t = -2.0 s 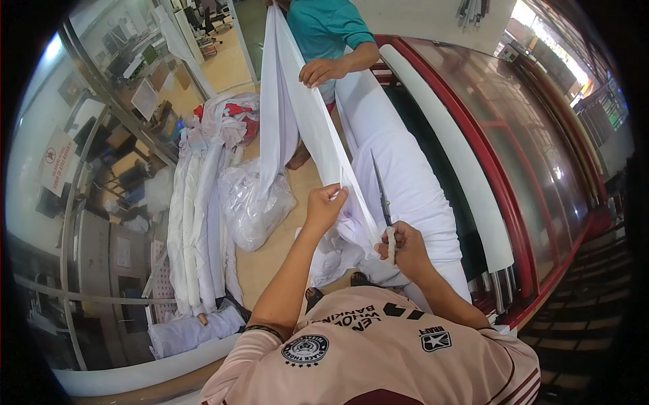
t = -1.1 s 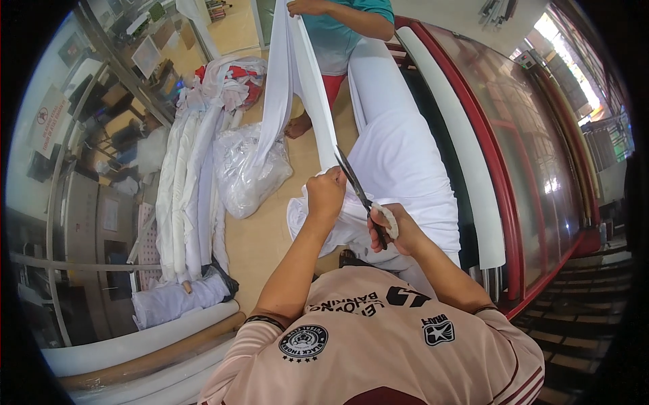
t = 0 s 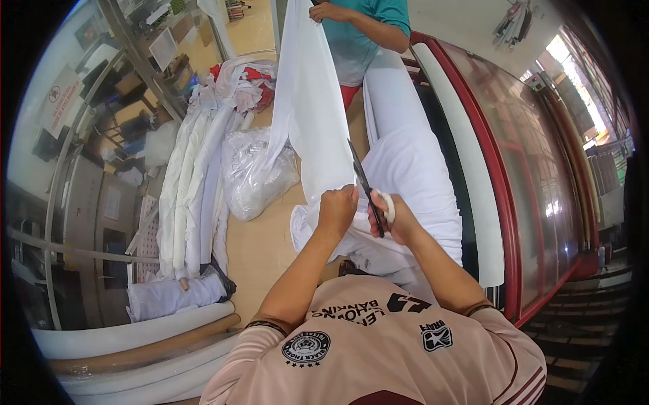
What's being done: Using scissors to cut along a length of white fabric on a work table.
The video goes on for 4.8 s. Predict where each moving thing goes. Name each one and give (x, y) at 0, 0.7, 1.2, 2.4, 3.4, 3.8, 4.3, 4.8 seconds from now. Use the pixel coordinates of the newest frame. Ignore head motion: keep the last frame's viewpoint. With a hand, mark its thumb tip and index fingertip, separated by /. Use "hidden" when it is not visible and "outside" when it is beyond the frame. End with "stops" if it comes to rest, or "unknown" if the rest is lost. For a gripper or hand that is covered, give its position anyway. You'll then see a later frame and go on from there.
large scissors with a white-wrapped handle: (368, 190) (344, 45) (368, 61) (484, 114) (396, 178) (394, 174) (396, 192) (370, 76)
long length of white fabric: (327, 157) (319, 157) (339, 159) (467, 157) (365, 143) (353, 143) (357, 144) (357, 153)
left hand: (358, 188)/(351, 194) (317, 312)/(312, 309) (311, 316)/(309, 313) (475, 259)/(492, 244) (394, 172)/(394, 173) (381, 176)/(372, 180) (374, 193)/(368, 192) (366, 275)/(363, 268)
right hand: (374, 189)/(373, 212) (333, 28)/(339, 47) (363, 76)/(375, 79) (487, 142)/(489, 137) (394, 210)/(405, 201) (395, 208)/(410, 201) (412, 191)/(402, 218) (370, 59)/(375, 90)

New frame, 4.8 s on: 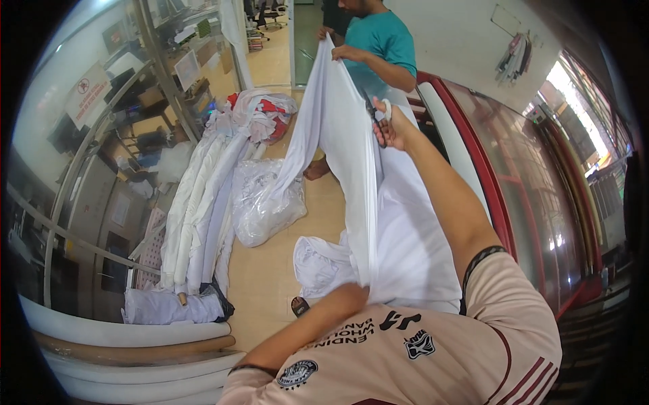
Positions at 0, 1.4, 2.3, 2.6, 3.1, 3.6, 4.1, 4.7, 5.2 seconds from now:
large scissors with a white-wrapped handle: (373, 112) (397, 207) (403, 234) (386, 191) (356, 89) (365, 105) (367, 117) (379, 196) (385, 232)
long length of white fabric: (360, 182) (369, 163) (364, 186) (361, 186) (333, 185) (334, 189) (323, 193) (351, 191) (362, 194)
left hand: (364, 295)/(361, 289) (388, 190)/(382, 196) (371, 220)/(362, 225) (367, 229)/(358, 234) (319, 324)/(315, 326) (303, 360)/(301, 354) (291, 333)/(290, 325) (334, 191)/(337, 202) (375, 230)/(371, 243)
right hand: (374, 97)/(377, 125) (382, 231)/(387, 222) (413, 240)/(406, 260) (408, 186)/(395, 212) (350, 73)/(356, 94) (354, 102)/(365, 120) (358, 125)/(361, 126) (366, 212)/(367, 207) (374, 260)/(376, 252)

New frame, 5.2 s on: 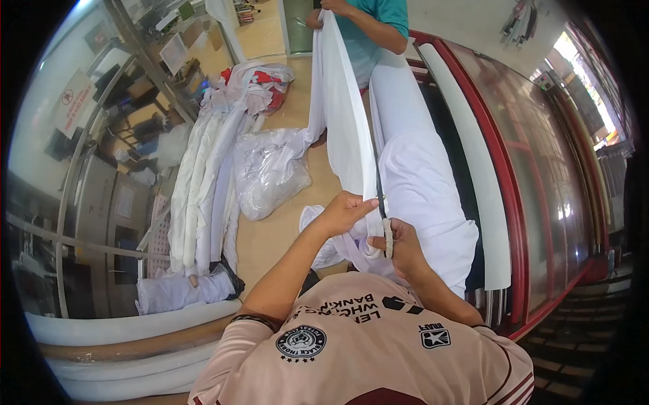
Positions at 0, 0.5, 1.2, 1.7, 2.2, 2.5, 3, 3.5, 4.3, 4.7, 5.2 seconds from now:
large scissors with a white-wrapped handle: (382, 208) (398, 224) (375, 135) (337, 52) (351, 73) (356, 81) (417, 121) (398, 198) (382, 213) (363, 226) (366, 177)
long length of white fabric: (357, 167) (368, 178) (345, 167) (316, 154) (320, 146) (321, 156) (370, 154) (376, 139) (350, 168) (334, 178) (339, 181)
left hand: (373, 205)/(369, 218) (370, 222)/(357, 234) (357, 262)/(346, 268) (302, 340)/(303, 337) (297, 350)/(299, 343) (280, 344)/(279, 334) (282, 217)/(290, 207) (387, 169)/(376, 189) (361, 213)/(356, 223) (344, 218)/(340, 228) (351, 231)/(344, 239)
right hand: (371, 239)/(374, 230) (400, 246)/(398, 256) (382, 121)/(379, 149) (328, 34)/(336, 50) (342, 85)/(352, 90) (348, 92)/(353, 92) (405, 152)/(404, 148) (384, 224)/(389, 213) (403, 222)/(388, 244) (385, 227)/(370, 254) (379, 172)/(370, 195)

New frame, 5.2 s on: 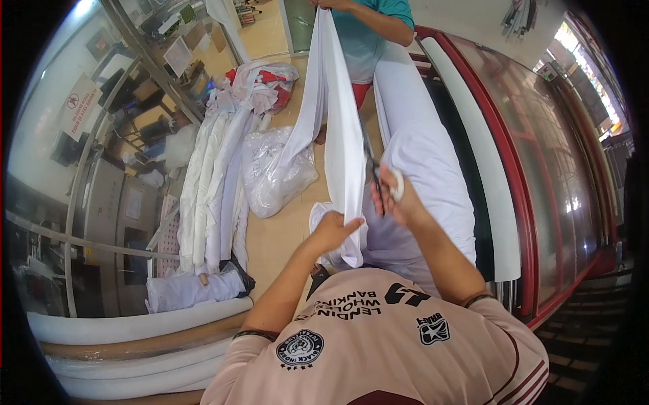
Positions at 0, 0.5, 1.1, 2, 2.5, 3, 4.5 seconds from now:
large scissors with a white-wrapped handle: (373, 165) (341, 64) (358, 103) (455, 67) (521, 53) (451, 104) (422, 153)
long length of white fabric: (347, 172) (323, 162) (331, 165) (550, 184) (482, 101) (422, 98) (376, 117)
left hand: (360, 221)/(354, 230) (311, 304)/(309, 311) (299, 344)/(301, 344) unknown
right hand: (386, 160)/(377, 184) (337, 48)/(341, 68) (348, 112)/(355, 118) (518, 49)/(517, 53) (522, 66)/(522, 67) (445, 129)/(451, 125) (437, 157)/(429, 182)

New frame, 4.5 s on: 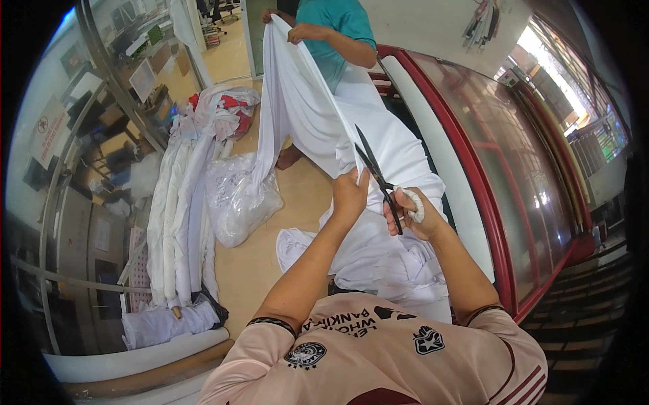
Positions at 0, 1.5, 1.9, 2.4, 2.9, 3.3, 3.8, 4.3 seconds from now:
large scissors with a white-wrapped handle: (382, 183) (372, 130) (390, 199) (376, 215) (384, 206) (379, 210) (380, 230) (334, 101)
long length of white fabric: (335, 147) (342, 175) (345, 160) (347, 183) (339, 180) (329, 177) (329, 179) (326, 182)
left hand: (367, 170)/(366, 172) (345, 242)/(346, 238) (348, 181)/(358, 185) (368, 208)/(354, 229) (362, 204)/(345, 221) (367, 214)/(350, 228) (362, 220)/(348, 233) (368, 290)/(353, 289)
right hand: (398, 186)/(390, 211) (370, 148)/(372, 147) (379, 225)/(382, 213) (373, 250)/(378, 242) (386, 231)/(397, 237) (388, 252)/(418, 236) (399, 234)/(388, 257) (331, 84)/(338, 112)

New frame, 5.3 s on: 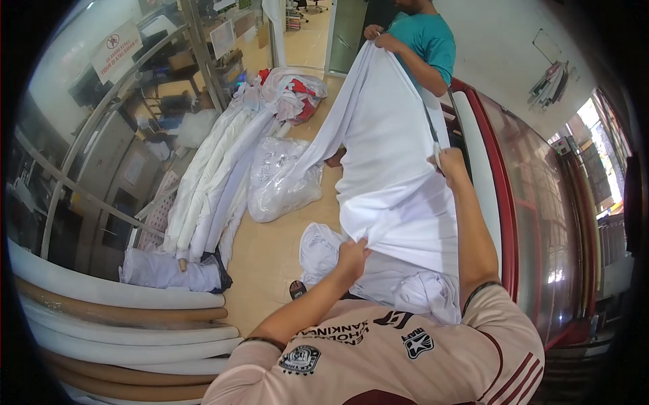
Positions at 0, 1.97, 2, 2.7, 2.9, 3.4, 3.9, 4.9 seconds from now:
large scissors with a white-wrapped handle: (434, 136) (418, 116) (416, 110) (411, 101) (426, 102) (520, 165) (568, 166) (455, 213)
long length of white fabric: (396, 172) (389, 182) (389, 180) (383, 171) (389, 177) (461, 178) (496, 181) (426, 169)
left hand: (368, 240)/(368, 239) (402, 291)/(392, 291) (400, 297)/(390, 299) (385, 317)/(380, 315) (401, 310)/(382, 308) (486, 305)/(489, 297) (496, 315)/(502, 312) (420, 188)/(421, 186)
right hand: (430, 159)/(434, 162) (418, 104)/(420, 127) (414, 95)/(417, 118) (410, 113)/(416, 117) (422, 117)/(424, 118) (502, 184)/(506, 181) (554, 190)/(558, 189) (439, 238)/(447, 239)

